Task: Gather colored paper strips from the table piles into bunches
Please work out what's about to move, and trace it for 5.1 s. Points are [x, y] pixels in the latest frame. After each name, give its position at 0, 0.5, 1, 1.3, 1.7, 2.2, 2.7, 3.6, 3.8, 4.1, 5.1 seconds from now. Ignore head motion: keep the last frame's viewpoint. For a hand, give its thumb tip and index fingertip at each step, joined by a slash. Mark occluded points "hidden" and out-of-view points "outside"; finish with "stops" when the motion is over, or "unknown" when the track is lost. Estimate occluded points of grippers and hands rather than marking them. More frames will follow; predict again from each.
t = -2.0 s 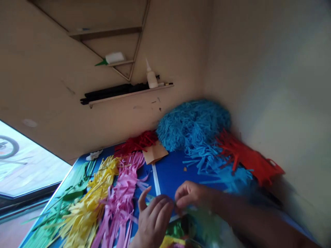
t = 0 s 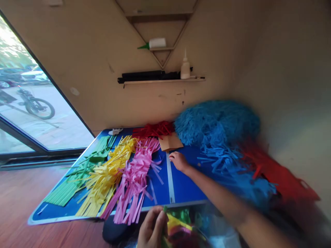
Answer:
bunch of green paper strips: [190, 239] [201, 234] [204, 238] [205, 240] [207, 240] [209, 241] [211, 243] [213, 244] [211, 244] [214, 243] outside
right hand: [168, 162]/[167, 163] [205, 221]/[204, 215] [212, 226]/[213, 226] [214, 232]/[216, 231] [217, 228]/[217, 229] [221, 232]/[221, 230] [226, 234]/[227, 236] [227, 236]/[228, 239] [227, 237]/[227, 236] [225, 235]/[228, 238] [230, 243]/[223, 232]

